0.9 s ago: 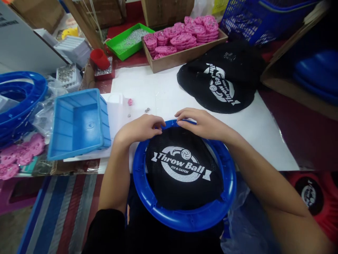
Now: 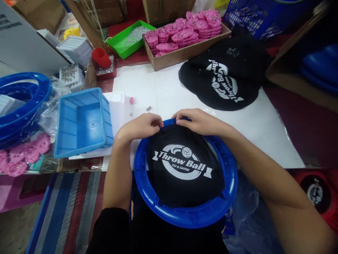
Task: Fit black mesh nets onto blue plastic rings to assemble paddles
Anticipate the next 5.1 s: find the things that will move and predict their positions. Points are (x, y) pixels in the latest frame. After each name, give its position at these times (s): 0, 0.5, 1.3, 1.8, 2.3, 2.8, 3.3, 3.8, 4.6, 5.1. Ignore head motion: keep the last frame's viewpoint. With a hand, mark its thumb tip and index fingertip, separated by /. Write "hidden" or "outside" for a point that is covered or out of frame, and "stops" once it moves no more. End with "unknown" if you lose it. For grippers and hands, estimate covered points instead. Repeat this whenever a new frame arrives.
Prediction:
blue plastic ring: (186, 173) (185, 173) (185, 170) (187, 174) (186, 174) (188, 175) (187, 176) (187, 178) (185, 179) (184, 181)
black mesh net with white Throw Ball logo: (184, 164) (183, 164) (183, 164) (184, 166) (185, 167) (185, 167) (184, 168) (185, 169) (181, 172) (180, 173)
left hand: (158, 129)/(162, 130) (157, 130)/(161, 130) (159, 126)/(166, 130) (166, 130)/(167, 133) (166, 131)/(167, 134) (172, 125)/(172, 128) (171, 127)/(171, 130) (163, 129)/(165, 133) (164, 134)/(164, 137) (162, 134)/(162, 137)
right hand: (176, 123)/(178, 125) (176, 122)/(176, 126) (180, 122)/(182, 127) (182, 124)/(183, 129) (182, 124)/(183, 127) (180, 123)/(178, 127) (178, 126)/(176, 129) (191, 124)/(188, 123) (182, 138)/(180, 138) (175, 132)/(177, 135)

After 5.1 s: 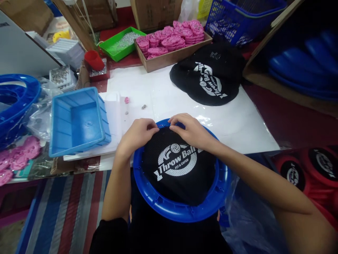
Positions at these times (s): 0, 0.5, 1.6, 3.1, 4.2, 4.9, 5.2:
blue plastic ring: (182, 170) (182, 169) (182, 167) (183, 169) (179, 176) stops
left hand: (158, 129)/(158, 132) (158, 127)/(160, 131) (158, 127)/(160, 129) (165, 124)/(166, 127) (166, 131)/(167, 134) (161, 130)/(166, 132) (160, 130)/(165, 131)
right hand: (171, 126)/(172, 129) (174, 126)/(174, 128) (178, 121)/(175, 121) (170, 123)/(171, 127) (185, 132)/(180, 133) (176, 130)/(177, 133) (177, 129)/(179, 132)

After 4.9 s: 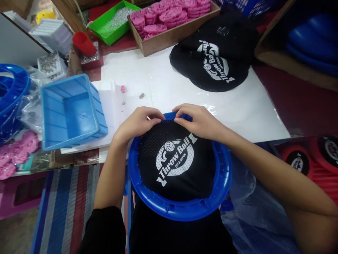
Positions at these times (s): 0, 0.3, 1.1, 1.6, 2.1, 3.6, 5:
left hand: (160, 121)/(165, 122) (159, 120)/(164, 122) (165, 119)/(172, 121) (160, 120)/(166, 123) (168, 120)/(170, 121) (172, 122)/(171, 126) (173, 120)/(171, 123)
right hand: (176, 119)/(177, 123) (177, 118)/(179, 122) (176, 115)/(175, 121) (189, 126)/(184, 128) (188, 125)/(184, 128) (187, 124)/(186, 128) (189, 124)/(192, 128)

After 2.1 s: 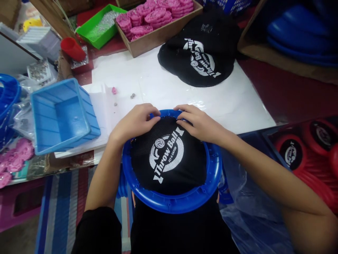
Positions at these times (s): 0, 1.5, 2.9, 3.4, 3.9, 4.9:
blue plastic ring: (172, 162) (176, 165) (175, 164) (177, 166) stops
black mesh net with white Throw Ball logo: (167, 155) (170, 159) (170, 159) (173, 160) stops
left hand: (159, 118)/(161, 119) (163, 120)/(162, 123) (164, 118)/(162, 121) (163, 120)/(162, 123) (159, 122)/(159, 126) (159, 122)/(160, 126)

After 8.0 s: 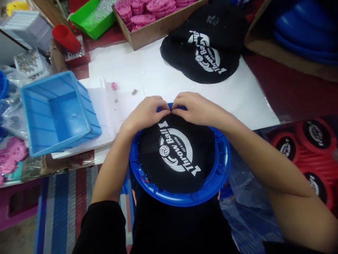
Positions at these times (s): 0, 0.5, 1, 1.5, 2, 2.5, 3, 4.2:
left hand: (168, 112)/(169, 114) (167, 110)/(170, 111) (152, 112)/(156, 107) (165, 119)/(171, 118) (166, 115)/(168, 118) (168, 113)/(171, 115) (166, 111)/(173, 113) (172, 114)/(174, 117)
right hand: (173, 110)/(171, 113) (172, 110)/(172, 112) (190, 120)/(187, 123) (194, 121)/(183, 122) (191, 117)/(191, 120) (192, 114)/(192, 118) (193, 112)/(190, 117) (183, 113)/(181, 119)

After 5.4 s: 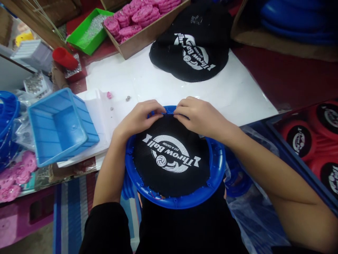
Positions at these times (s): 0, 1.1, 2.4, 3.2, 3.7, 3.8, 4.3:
blue plastic ring: (175, 157) (179, 154) (178, 156) (177, 156) (181, 153) (180, 152) (183, 156)
black mesh net with white Throw Ball logo: (171, 155) (174, 150) (174, 152) (173, 152) (178, 149) (177, 148) (182, 152)
right hand: (176, 114)/(174, 120) (174, 106)/(174, 109) (169, 109)/(163, 113) (190, 119)/(185, 116) (176, 112)/(169, 114) (175, 111)/(169, 113) (173, 114)/(175, 118)

